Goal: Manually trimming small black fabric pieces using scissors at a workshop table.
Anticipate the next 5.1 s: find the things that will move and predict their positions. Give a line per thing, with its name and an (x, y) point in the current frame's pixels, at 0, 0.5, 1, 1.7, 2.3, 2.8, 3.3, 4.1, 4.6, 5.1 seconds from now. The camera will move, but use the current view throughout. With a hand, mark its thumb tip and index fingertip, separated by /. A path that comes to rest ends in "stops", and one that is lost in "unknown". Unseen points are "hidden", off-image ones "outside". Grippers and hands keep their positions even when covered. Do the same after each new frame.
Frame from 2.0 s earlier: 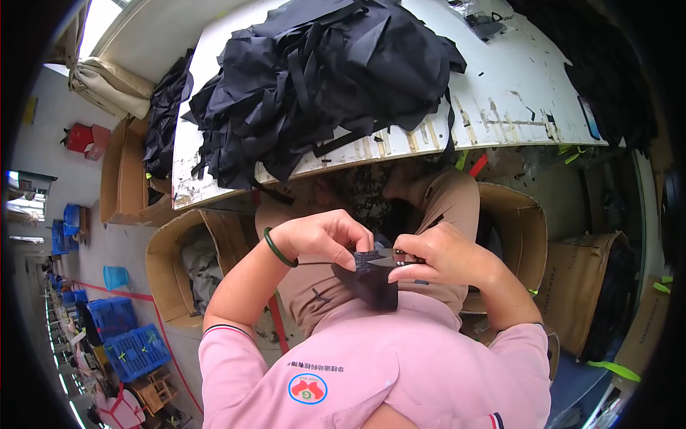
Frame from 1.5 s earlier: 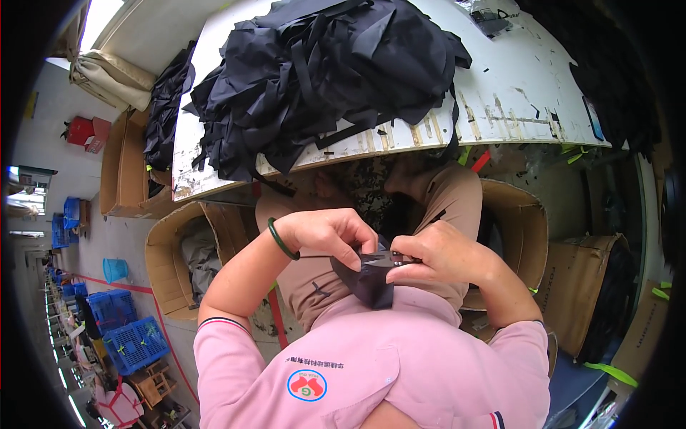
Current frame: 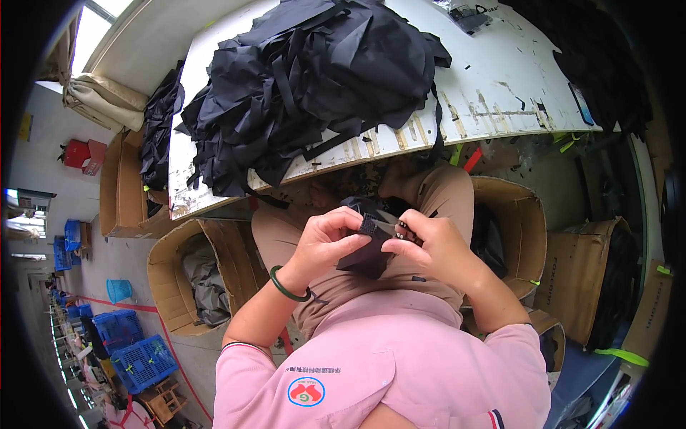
small thread snips: (398, 231) (508, 210) (459, 221) (533, 264) (478, 173) (365, 136) (433, 248) (414, 193) (424, 182) (431, 176)
black fabric piece: (364, 242) (383, 248) (417, 234) (484, 245) hidden hidden hidden hidden hidden hidden
black fabric piece: hidden hidden hidden (286, 39) (206, 46) (233, 185) (339, 201) (356, 227) (350, 211) (362, 200)
left hand: (365, 241)/(369, 233) (409, 231)/(408, 209) (435, 258)/(440, 226) (279, 53)/(278, 43) outside/(136, 7) (118, 314)/(150, 274) (274, 249)/(236, 197) (344, 214)/(348, 203) (323, 217)/(333, 198) (336, 217)/(335, 193)
right hand: (386, 250)/(404, 235) (496, 210)/(491, 213) (439, 230)/(442, 218) (526, 268)/(535, 261) (460, 164)/(457, 165) (342, 148)/(340, 128) (419, 247)/(420, 236) (399, 198)/(396, 177) (405, 186)/(405, 170) (416, 181)/(418, 167)

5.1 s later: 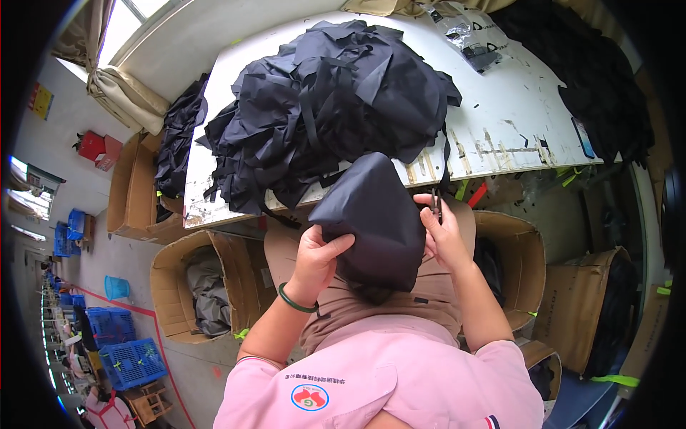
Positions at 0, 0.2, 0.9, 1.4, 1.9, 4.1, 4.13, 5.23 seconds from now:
small thread snips: (437, 207) (447, 206) (414, 237) (412, 246) (407, 241) (389, 256) (390, 254) (401, 265)
black fabric piece: (373, 225) (382, 232) (383, 238) (383, 263) (385, 271) (373, 258) (373, 258) (383, 281)
left hand: (349, 239)/(349, 217) (355, 239)/(353, 217) (359, 244)/(339, 224) (362, 247)/(362, 241) (374, 268)/(378, 254) (367, 262)/(367, 256) (366, 261)/(366, 255) (367, 283)/(371, 278)
right hand: (424, 210)/(426, 198) (420, 213)/(426, 192) (383, 241)/(390, 223) (385, 254)/(390, 243) (385, 251)/(396, 244) (375, 266)/(388, 266) (377, 266)/(390, 266) (394, 281)/(412, 273)

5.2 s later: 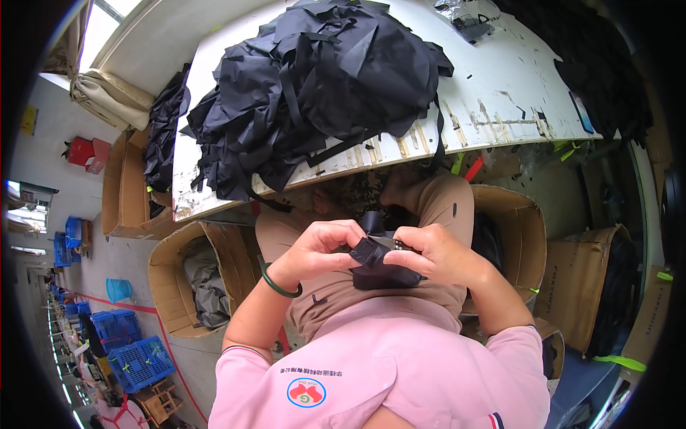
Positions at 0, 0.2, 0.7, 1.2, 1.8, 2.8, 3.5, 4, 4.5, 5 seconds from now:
small thread snips: (396, 245) (398, 254) (391, 266) (388, 271) (397, 248) (412, 228) (537, 296) (505, 200) (411, 235) (431, 171)
black fabric piece: (377, 263) (374, 274) (374, 291) (376, 295) (371, 260) (374, 249) (499, 250) (484, 262) hidden hidden
black fabric piece: hidden hidden hidden hidden hidden hidden (254, 137) (218, 96) (364, 220) (392, 224)
left hand: (360, 265)/(364, 260) (351, 273)/(357, 268) (354, 278)/(359, 277) (356, 284)/(360, 282) (366, 244)/(373, 238) (376, 247)/(380, 240) (261, 133)/(246, 136) (168, 122)/(187, 97) (320, 192)/(325, 204) (353, 236)/(367, 219)
right hand: (388, 263)/(408, 253) (392, 273)/(408, 261) (390, 288)/(401, 268) (389, 292)/(403, 273) (388, 270)/(405, 253) (395, 252)/(409, 234) (537, 291)/(541, 294) (493, 195)/(491, 191) (397, 234)/(386, 198) (399, 168)/(403, 156)

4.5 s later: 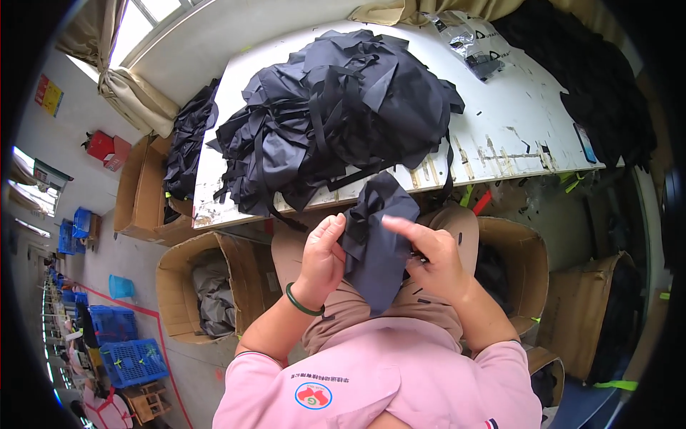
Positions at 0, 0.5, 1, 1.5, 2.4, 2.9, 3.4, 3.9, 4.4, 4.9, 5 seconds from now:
small thread snips: (418, 254) (438, 198) (438, 138) (437, 148) (417, 243) (411, 235) (407, 236) (397, 222) (387, 251) (380, 254) (380, 252)
black fabric piece: (377, 240) (402, 245) (418, 224) (389, 217) (379, 246) (373, 259) (380, 267) (386, 271) (368, 238) stops
left hand: (340, 213)/(343, 225) (366, 255)/(379, 242) (382, 223)/(373, 187) (357, 211)/(371, 211) (363, 239)/(366, 217) (360, 240)/(366, 235) (375, 260)/(379, 242) (375, 257)/(376, 251) (362, 246)/(359, 244) (368, 254)/(365, 247) (367, 254)/(365, 247)
right hand: (406, 254)/(398, 221) (411, 194)/(415, 185) (410, 143)/(404, 144) (425, 145)/(420, 153) (393, 237)/(401, 202) (389, 242)/(393, 235) (387, 241)/(396, 236) (380, 237)/(382, 221) (377, 262)/(384, 268) (365, 267)/(383, 260) (366, 267)/(383, 259)

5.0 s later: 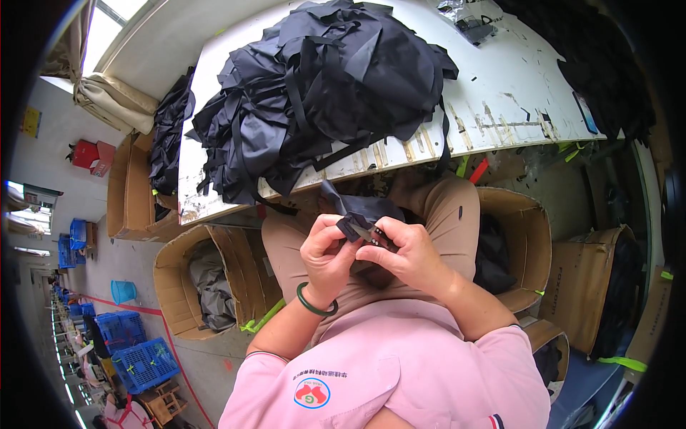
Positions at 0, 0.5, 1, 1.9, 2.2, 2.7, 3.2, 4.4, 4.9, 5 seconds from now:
small thread snips: (374, 237) (378, 241) (382, 239) (397, 241) (397, 243) (402, 253) (393, 271) (400, 249) stops
black fabric piece: (361, 220) (364, 220) (368, 222) (373, 246) (374, 247) (381, 261) (370, 289) (373, 254) (374, 247) (374, 247)
left hand: (361, 239)/(358, 232) (361, 237)/(358, 234) (367, 246)/(365, 238) (369, 256)/(371, 250) (370, 260)/(371, 255) (366, 271)/(367, 265) (353, 286)/(354, 282) (372, 249)/(375, 244) stops
right hand: (360, 255)/(379, 244) (364, 258)/(384, 254) (365, 254)/(384, 246) (388, 261)/(411, 248) (388, 264)/(411, 247) (397, 271)/(417, 256) (393, 291)/(407, 268) (390, 268)/(411, 251) (387, 264)/(408, 250) (387, 264)/(408, 250)

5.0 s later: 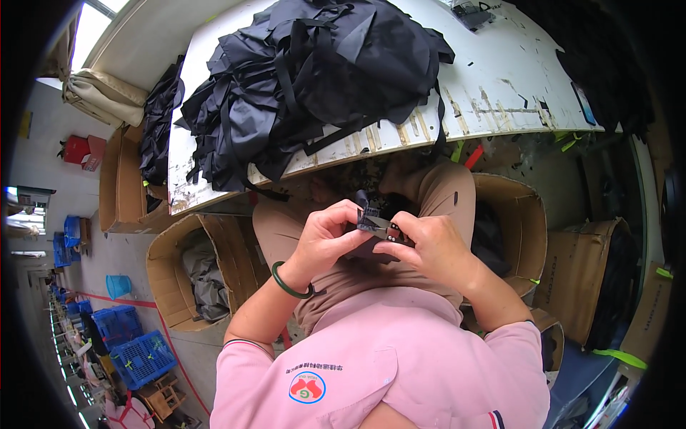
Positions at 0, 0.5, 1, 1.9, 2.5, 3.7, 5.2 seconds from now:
small thread snips: (391, 233) (391, 233) (415, 218) (412, 203) (406, 203) hidden (433, 187)
black fabric piece: (368, 234) (372, 235) (380, 245) (383, 233) (384, 238) hidden hidden
black fabric piece: hidden hidden hidden hidden hidden (222, 47) (338, 191)
left hand: (368, 235)/(372, 229) (370, 236)/(374, 230) (390, 243)/(392, 237) (374, 223)/(377, 215) (384, 227)/(387, 219) (185, 49)/(179, 53) (253, 179)/(272, 155)
right hand: (380, 251)/(403, 236) (385, 247)/(405, 235) (401, 233)/(401, 223) (396, 215)/(399, 204) (390, 220)/(397, 212) (536, 240)/(533, 242) (405, 197)/(410, 163)

